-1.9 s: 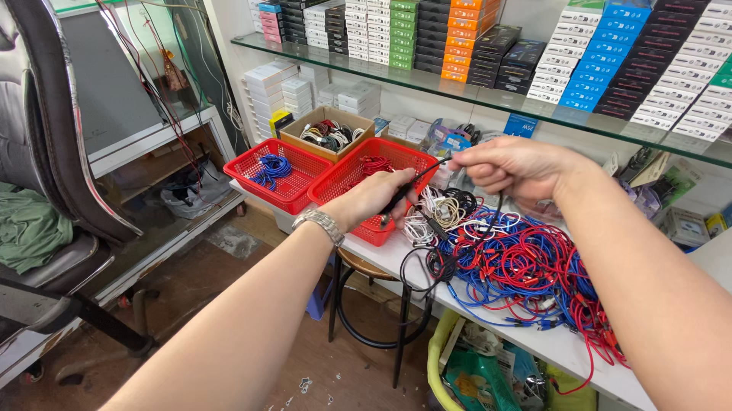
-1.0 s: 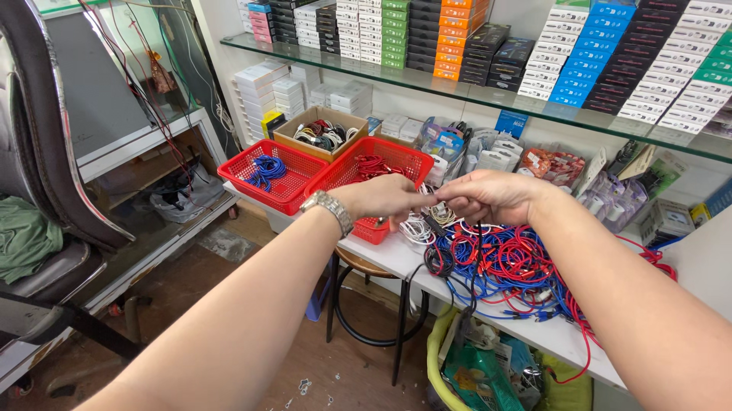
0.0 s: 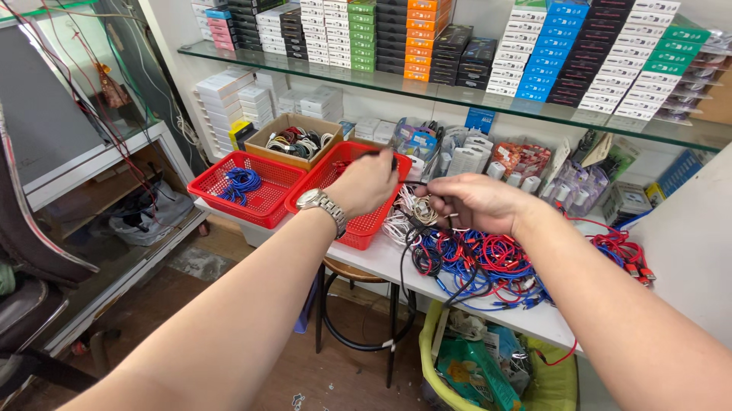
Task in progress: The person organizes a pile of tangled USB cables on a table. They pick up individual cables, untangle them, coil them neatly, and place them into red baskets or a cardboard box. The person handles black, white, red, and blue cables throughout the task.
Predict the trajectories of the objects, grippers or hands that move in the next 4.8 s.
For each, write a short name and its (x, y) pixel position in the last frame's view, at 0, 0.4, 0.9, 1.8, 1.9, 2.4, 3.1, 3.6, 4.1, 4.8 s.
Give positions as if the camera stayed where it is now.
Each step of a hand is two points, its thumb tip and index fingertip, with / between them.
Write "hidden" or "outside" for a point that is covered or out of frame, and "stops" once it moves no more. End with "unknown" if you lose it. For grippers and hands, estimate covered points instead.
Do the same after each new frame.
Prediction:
black USB cable: (409, 183) (415, 210) (418, 184) (418, 194) (405, 191) (431, 180) (395, 192) (434, 199) (372, 210) (364, 174)
left hand: (400, 169)/(387, 165) (405, 190)/(403, 208) (351, 134)/(359, 141) (404, 177)/(408, 190) (391, 172)/(390, 186) (440, 190)/(417, 204) (378, 149)/(382, 163) (357, 206)/(353, 220) (341, 144)/(353, 155) (323, 115)/(332, 128)
right hand: (430, 186)/(419, 197) (450, 182)/(431, 199) (476, 174)/(437, 183) (446, 174)/(410, 202) (441, 189)/(422, 210) (435, 199)/(434, 204) (438, 200)/(436, 205) (478, 167)/(467, 165) (441, 250)/(449, 258) (400, 233)/(398, 243)

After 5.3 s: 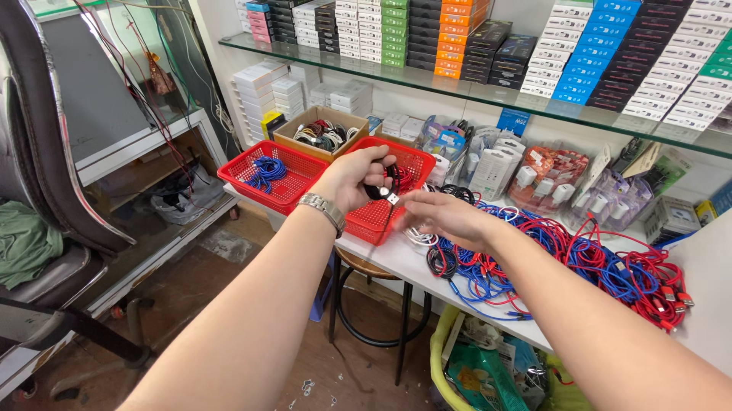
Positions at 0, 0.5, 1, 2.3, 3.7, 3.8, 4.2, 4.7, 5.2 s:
black USB cable: (387, 185) (393, 171) (415, 183) (431, 170) (433, 203) (405, 207) (409, 168) (398, 227) (416, 191)
left hand: (384, 146)/(390, 158) (389, 141)/(404, 145) (421, 159)/(426, 182) (418, 132)/(429, 144) (431, 183)/(416, 194) (425, 188)/(414, 217) (396, 132)/(404, 138) (429, 215)/(400, 234) (409, 162)/(417, 172)
right hand: (412, 203)/(402, 202) (399, 210)/(388, 225) (452, 146)/(445, 157) (443, 191)/(433, 198) (440, 199)/(431, 212) (465, 189)/(456, 201) (423, 215)/(409, 226) (436, 214)/(430, 220) (441, 178)/(430, 187)

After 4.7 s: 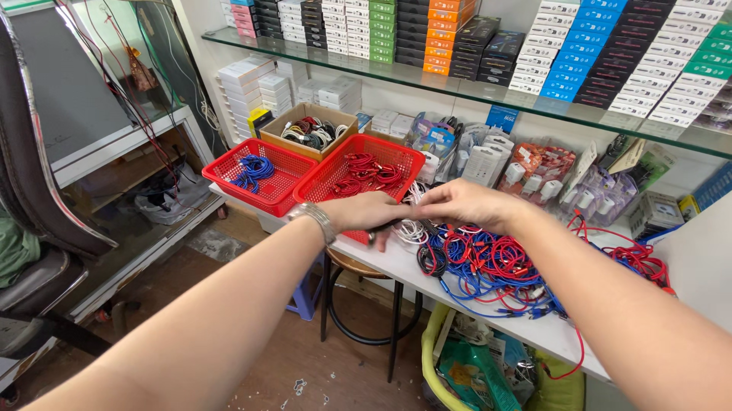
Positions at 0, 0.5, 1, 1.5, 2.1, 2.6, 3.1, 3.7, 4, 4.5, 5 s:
black USB cable: (383, 226) (400, 189) (414, 178) (413, 172) (438, 182) (448, 191) (456, 202) (416, 201) (413, 198) (368, 180) (411, 161)
left hand: (414, 213)/(385, 234) (392, 160)/(400, 170) (407, 174)/(403, 179) (404, 170)/(401, 174) (427, 178)/(422, 182) (436, 183)/(437, 190) (445, 195)/(448, 197) (416, 198)/(402, 198) (411, 201)/(404, 191) (363, 177)/(352, 185) (401, 162)/(402, 173)
right hand: (421, 212)/(415, 219) (425, 176)/(414, 185) (437, 176)/(422, 171) (494, 188)/(482, 194) (482, 175)/(472, 171) (457, 181)/(451, 178) (451, 174)/(436, 171) (414, 211)/(410, 201) (422, 215)/(428, 193) (472, 213)/(454, 208) (436, 202)/(433, 200)

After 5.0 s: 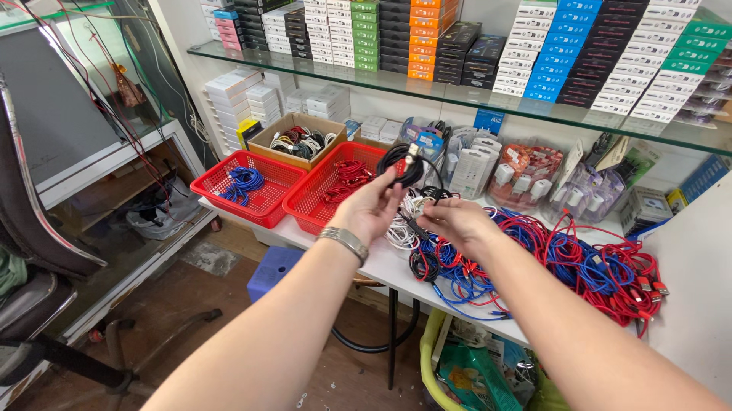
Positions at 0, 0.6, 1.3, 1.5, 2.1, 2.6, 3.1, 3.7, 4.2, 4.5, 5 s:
black USB cable: (401, 167) (416, 177) (407, 188) (410, 202) (411, 194) (407, 176) (378, 188) (386, 202) (388, 182) (406, 176) (410, 186)
left hand: (391, 168)/(393, 179) (404, 175)/(404, 186) (403, 186)/(407, 190) (403, 195)/(406, 201) (403, 192)/(412, 195) (398, 186)/(408, 186) (373, 193)/(385, 187) (393, 167)/(400, 188) (376, 160)/(382, 164) (390, 156)/(404, 159) (397, 162)/(406, 166)
right hand: (427, 207)/(425, 205) (427, 190)/(418, 189) (415, 185)/(407, 188) (424, 191)/(415, 195) (407, 196)/(414, 172) (403, 186)/(433, 149) (405, 177)/(414, 173) (425, 184)/(418, 176) (429, 184)/(423, 177) (431, 200)/(433, 189) (414, 184)/(412, 179)

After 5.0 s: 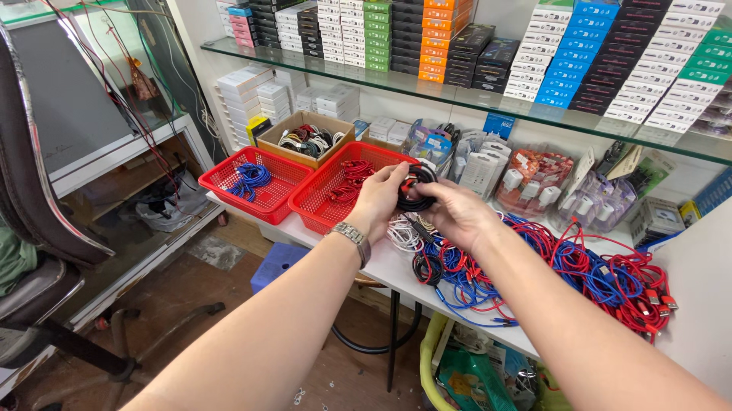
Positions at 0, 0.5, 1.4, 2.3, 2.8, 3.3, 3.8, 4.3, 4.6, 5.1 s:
black USB cable: (416, 188) (423, 188) (445, 194) (398, 188) (316, 182) (299, 167) (302, 132) (312, 139) (321, 163) (317, 159)
left hand: (405, 164)/(414, 168) (421, 160)/(425, 171) (427, 192)/(431, 183) (378, 183)/(381, 176) (291, 180)/(298, 178) (272, 163)/(280, 158) (283, 126)/(286, 121) (304, 126)/(310, 124) (314, 158)/(319, 156) (320, 151)/(319, 151)
right hand: (421, 186)/(419, 181) (423, 196)/(422, 180) (446, 194)/(451, 179) (412, 171)/(403, 176) (323, 185)/(320, 175) (308, 168)/(307, 165) (317, 130)/(318, 120) (317, 133)/(318, 127) (319, 157)/(323, 152) (323, 144)/(322, 144)

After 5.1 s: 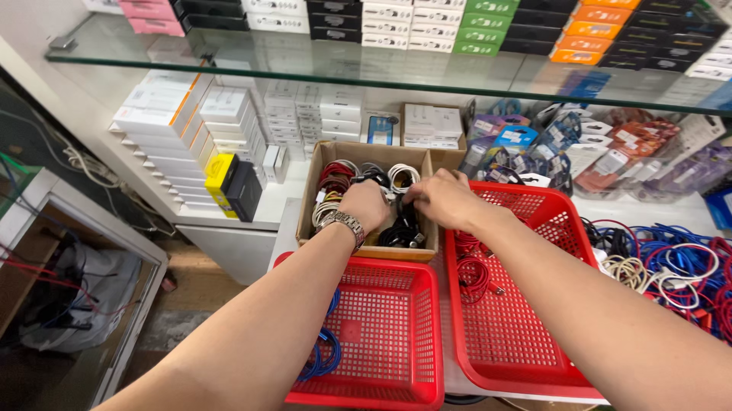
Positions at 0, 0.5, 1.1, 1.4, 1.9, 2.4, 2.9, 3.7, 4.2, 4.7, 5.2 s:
black USB cable: (403, 226) (377, 219) stops
white USB cable: (684, 272) (684, 272) (684, 272) (684, 272) (677, 277) (699, 265) outside outside outside outside outside
left hand: (387, 205)/(380, 201) (477, 180)/(481, 186) (679, 244)/(673, 246) (716, 272)/(707, 270) (663, 286)/(654, 274) outside (658, 280)/(637, 280) (703, 228)/(692, 226) outside outside outside
right hand: (416, 205)/(405, 201) (495, 195)/(490, 185) outside/(728, 281) outside outside (726, 252)/(707, 257) outside outside outside outside outside

